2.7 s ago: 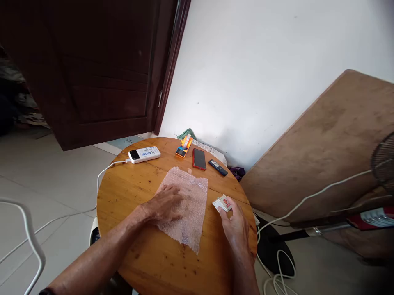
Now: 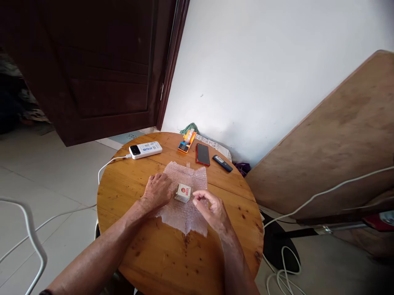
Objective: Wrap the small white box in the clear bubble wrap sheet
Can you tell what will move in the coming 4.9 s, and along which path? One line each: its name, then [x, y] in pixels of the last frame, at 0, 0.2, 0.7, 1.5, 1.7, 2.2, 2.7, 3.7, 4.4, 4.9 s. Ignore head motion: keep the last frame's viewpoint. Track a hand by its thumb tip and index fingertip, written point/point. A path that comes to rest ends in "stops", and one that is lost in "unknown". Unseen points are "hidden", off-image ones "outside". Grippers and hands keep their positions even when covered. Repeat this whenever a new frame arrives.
clear bubble wrap sheet: [183, 199] [180, 201] [179, 202] [181, 195] [181, 193] [179, 200] [179, 200] [185, 188] stops
left hand: [169, 188]/[170, 187] [169, 188]/[169, 187] [167, 189]/[169, 186] [168, 188]/[169, 186] [168, 185]/[170, 181] [174, 187]/[180, 177] [176, 186]/[180, 179] [183, 203]/[185, 187] [178, 188]/[179, 190] [177, 189]/[179, 190]
right hand: [195, 199]/[192, 196] [186, 211]/[185, 209] [183, 241]/[185, 226] [188, 208]/[188, 212] [194, 199]/[195, 206] [186, 200]/[187, 182] [186, 203]/[187, 187] [195, 200]/[192, 202] [197, 190]/[196, 189] [196, 197]/[191, 194]

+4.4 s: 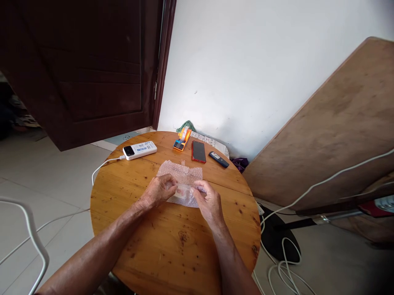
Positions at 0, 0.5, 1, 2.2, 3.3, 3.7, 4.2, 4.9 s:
clear bubble wrap sheet: [181, 185] [181, 184] [180, 181] [177, 181] [188, 181] [187, 185] stops
left hand: [174, 187]/[174, 188] [173, 187]/[175, 188] [173, 186]/[176, 185] [157, 185]/[151, 182] [175, 194]/[178, 195] [176, 191]/[180, 190] [177, 193]/[182, 192] [179, 194]/[184, 195]
right hand: [192, 188]/[192, 186] [191, 194]/[185, 192] [183, 194]/[181, 190] [176, 197]/[172, 187] [181, 202]/[179, 182] [199, 191]/[200, 181] [191, 192]/[198, 179] [188, 189]/[194, 176]

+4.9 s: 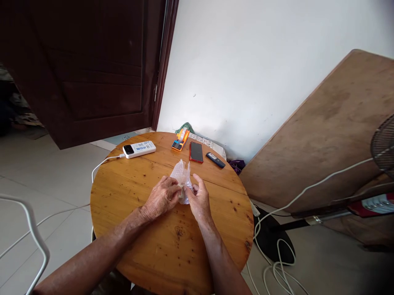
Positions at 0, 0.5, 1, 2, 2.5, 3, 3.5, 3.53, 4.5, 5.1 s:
clear bubble wrap sheet: [182, 181] [181, 180] [180, 179] [180, 185] [181, 187] stops
left hand: [177, 191]/[182, 193] [177, 192]/[182, 183] [176, 188]/[175, 187] [177, 196]/[175, 197] [175, 198]/[179, 192] [176, 199]/[180, 194] [176, 200]/[181, 195] [176, 200]/[181, 195] [176, 200]/[184, 193] [176, 201]/[184, 193]
right hand: [185, 186]/[191, 174] [185, 187]/[187, 177] [180, 196]/[180, 178] [184, 194]/[187, 183] [192, 191]/[185, 183] [183, 182]/[178, 184] [189, 181]/[180, 171] [189, 181]/[181, 170] [184, 183]/[175, 177] [194, 179]/[187, 175]

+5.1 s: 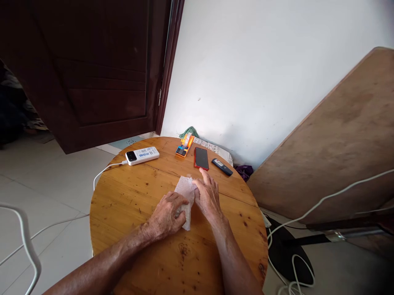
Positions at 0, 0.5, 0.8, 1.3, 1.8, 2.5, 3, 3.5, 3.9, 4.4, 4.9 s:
clear bubble wrap sheet: [186, 199] [185, 201] [186, 200] [185, 201] [185, 198] [186, 197] [187, 196] [187, 196] [186, 197] [184, 202] [184, 215]
left hand: [180, 213]/[189, 205] [180, 213]/[189, 205] [180, 213]/[188, 205] [180, 213]/[188, 205] [182, 212]/[189, 209] [182, 212]/[189, 208] [181, 212]/[189, 207] [181, 212]/[188, 206] [179, 210]/[184, 204] [180, 208]/[177, 188] [184, 212]/[180, 209]
right hand: [199, 189]/[191, 184] [191, 187]/[186, 188] [196, 183]/[191, 176] [192, 191]/[187, 189] [195, 187]/[192, 182] [190, 186]/[189, 187] [190, 184]/[191, 187] [189, 185]/[189, 187] [188, 190]/[187, 191] [189, 200]/[187, 200] [190, 217]/[183, 215]

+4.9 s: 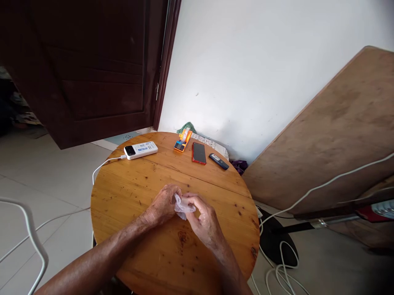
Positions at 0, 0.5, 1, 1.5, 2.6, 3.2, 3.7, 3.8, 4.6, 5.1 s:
left hand: [183, 204]/[179, 201] [178, 204]/[179, 201] [180, 203]/[180, 201] [182, 203]/[181, 201] [185, 205]/[186, 204] [182, 210]/[187, 203] [181, 212]/[186, 206] stops
right hand: [189, 208]/[182, 206] [185, 212]/[180, 203] [183, 214]/[180, 206] [183, 206]/[181, 206] [184, 209]/[183, 196] [192, 201]/[185, 196] [188, 201]/[183, 200] [189, 202]/[185, 200] stops

